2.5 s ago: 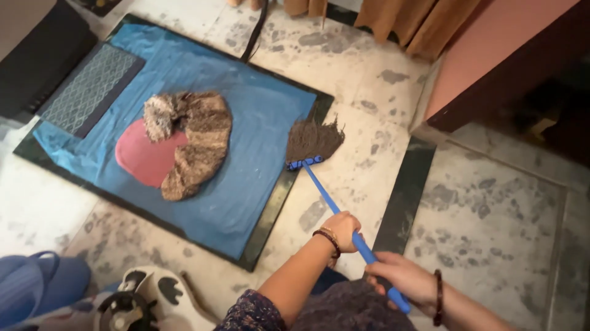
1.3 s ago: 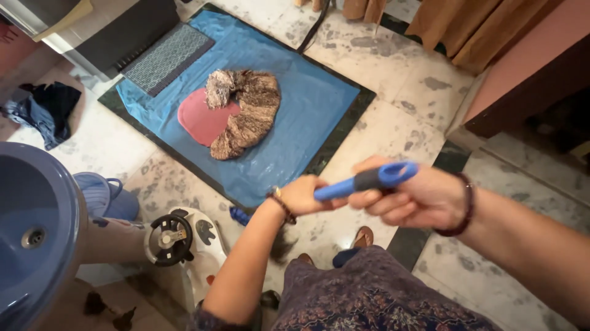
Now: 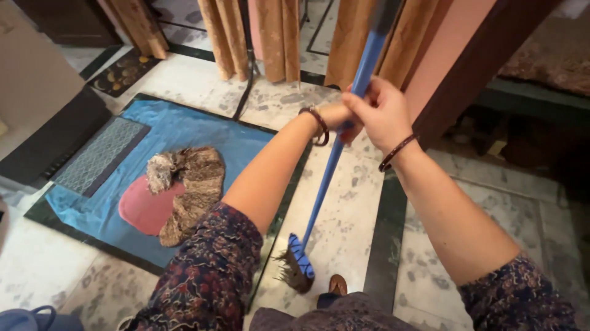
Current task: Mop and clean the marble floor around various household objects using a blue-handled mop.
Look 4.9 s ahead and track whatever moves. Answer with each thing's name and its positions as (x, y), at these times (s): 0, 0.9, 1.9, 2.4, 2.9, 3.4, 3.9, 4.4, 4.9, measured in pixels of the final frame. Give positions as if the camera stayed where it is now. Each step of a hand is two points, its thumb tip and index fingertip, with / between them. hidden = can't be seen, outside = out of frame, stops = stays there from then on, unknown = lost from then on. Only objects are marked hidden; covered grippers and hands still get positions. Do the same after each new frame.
blue-handled string mop: (324, 184) (394, 173) (375, 174) (362, 121) (382, 58) (395, 78) (370, 106) (341, 140) (353, 164)
left hand: (364, 123)/(361, 128) (445, 212)/(445, 198) (367, 205)/(380, 199) (330, 161)/(345, 154) (312, 129)/(321, 126) (303, 128)/(311, 128) (296, 117)/(303, 120) (307, 156)/(314, 160) (312, 170)/(319, 173)
right hand: (346, 97)/(351, 92) (444, 197)/(466, 209) (376, 212)/(380, 229) (345, 151)/(348, 159) (370, 93)/(373, 98) (397, 119)/(397, 123) (362, 144)/(360, 146) (313, 191)/(311, 197) (333, 237)/(333, 247)

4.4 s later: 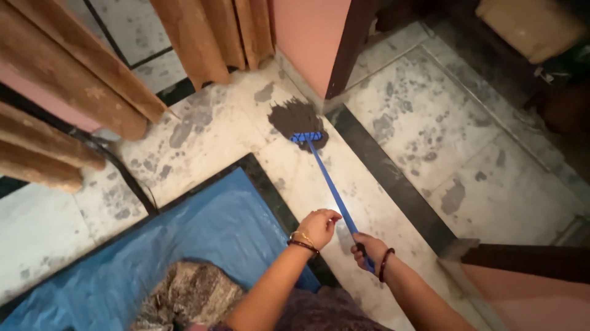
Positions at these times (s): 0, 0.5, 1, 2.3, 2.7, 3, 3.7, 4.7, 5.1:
blue-handled string mop: (323, 169) (343, 172) (335, 157) (314, 94) (349, 132) (382, 175) (433, 235) (371, 149) (386, 178)
left hand: (332, 222)/(340, 219) (343, 225)/(350, 221) (329, 216)/(337, 213) (301, 157)/(300, 132) (357, 197)/(359, 176) (386, 244)/(395, 222) (376, 272)/(382, 273) (345, 213)/(346, 204) (362, 246)/(364, 242)
right hand: (355, 234)/(356, 239) (399, 245)/(403, 248) (378, 229)/(384, 230) (319, 142)/(315, 146) (358, 197)/(352, 200) (391, 249)/(381, 246) (386, 272)/(376, 275) (343, 204)/(338, 210) (355, 249)/(356, 259)

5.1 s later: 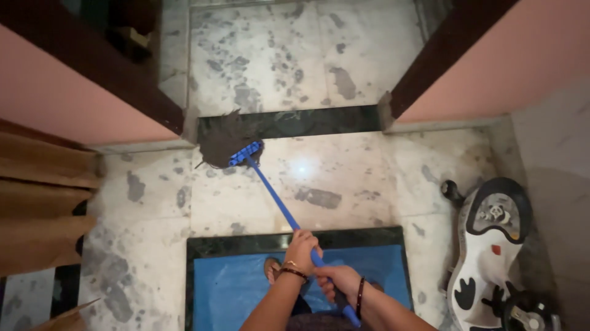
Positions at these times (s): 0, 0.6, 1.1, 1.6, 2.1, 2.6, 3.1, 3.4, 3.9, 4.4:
blue-handled string mop: (265, 184) (389, 192) (380, 218) (259, 229) (185, 281) (265, 258) (404, 276) (404, 298) (291, 319) outside
left hand: (317, 256)/(314, 254) (399, 272)/(400, 269) (397, 304)/(399, 302) (291, 290)/(290, 286) (250, 304)/(237, 305) (331, 296)/(324, 296) outside/(447, 329) outside outside outside
right hand: (315, 269)/(325, 277) (411, 287)/(406, 292) (391, 311)/(398, 321) (276, 311)/(285, 317) (235, 330)/outside (329, 306)/(337, 312) outside outside outside outside

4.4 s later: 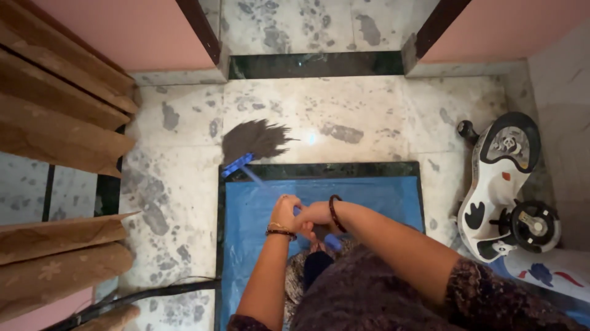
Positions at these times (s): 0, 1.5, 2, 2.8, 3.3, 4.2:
blue-handled string mop: (258, 182) (466, 216) (374, 177) (231, 161) (355, 176) (476, 158)
left hand: (308, 216)/(300, 210) (479, 279)/(474, 272) (381, 245)/(379, 240) (283, 226)/(283, 212) (393, 260)/(396, 252) (453, 204)/(456, 204)
right hand: (294, 229)/(306, 225) (487, 276)/(487, 285) (368, 253)/(378, 257) (284, 228)/(289, 236) (403, 267)/(403, 279) (455, 210)/(455, 216)

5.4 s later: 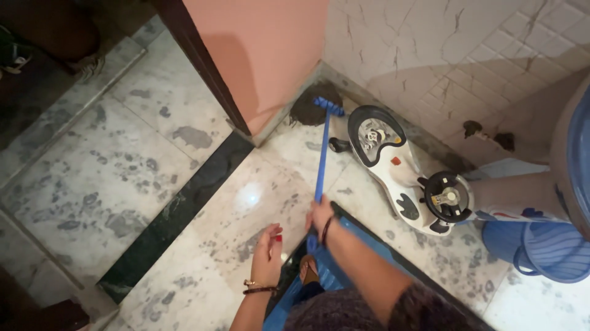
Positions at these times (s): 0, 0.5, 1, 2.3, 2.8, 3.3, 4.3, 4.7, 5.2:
blue-handled string mop: (324, 149) (278, 189) (272, 187) (310, 147) (303, 164) (302, 246) (418, 303) (410, 312) (382, 262)
left hand: (279, 241)/(278, 226) (277, 304)/(287, 289) (272, 268)/(277, 257) (276, 197)/(266, 202) (252, 232)/(247, 220) outside outside outside outside
right hand: (312, 203)/(317, 194) (281, 268)/(275, 269) (263, 239)/(263, 248) (328, 251)/(325, 245) (355, 255)/(348, 248) outside/(371, 327) outside outside outside

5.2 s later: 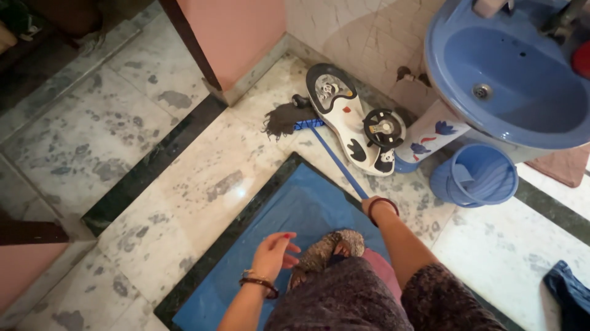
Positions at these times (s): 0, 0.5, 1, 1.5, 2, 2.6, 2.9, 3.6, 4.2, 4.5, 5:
blue-handled string mop: (324, 145) (343, 174) (340, 149) (353, 156) (369, 173) (388, 169) (431, 187) outside outside (546, 253) (447, 192)
left hand: (284, 236)/(293, 236) (327, 202)/(334, 204) (324, 211)/(332, 213) (345, 203)/(352, 205) (388, 203)/(382, 200) (391, 201)/(385, 199) (419, 215)/(419, 212) outside outside/(539, 329) (499, 274)/(492, 269) (422, 210)/(422, 205)
right hand: (364, 202)/(370, 208) (395, 241)/(406, 254) (365, 193)/(367, 196) (391, 217)/(395, 213) (395, 209)/(386, 228) (413, 205)/(413, 209) (467, 223)/(469, 226) outside outside (537, 281)/(546, 281) (433, 227)/(440, 222)

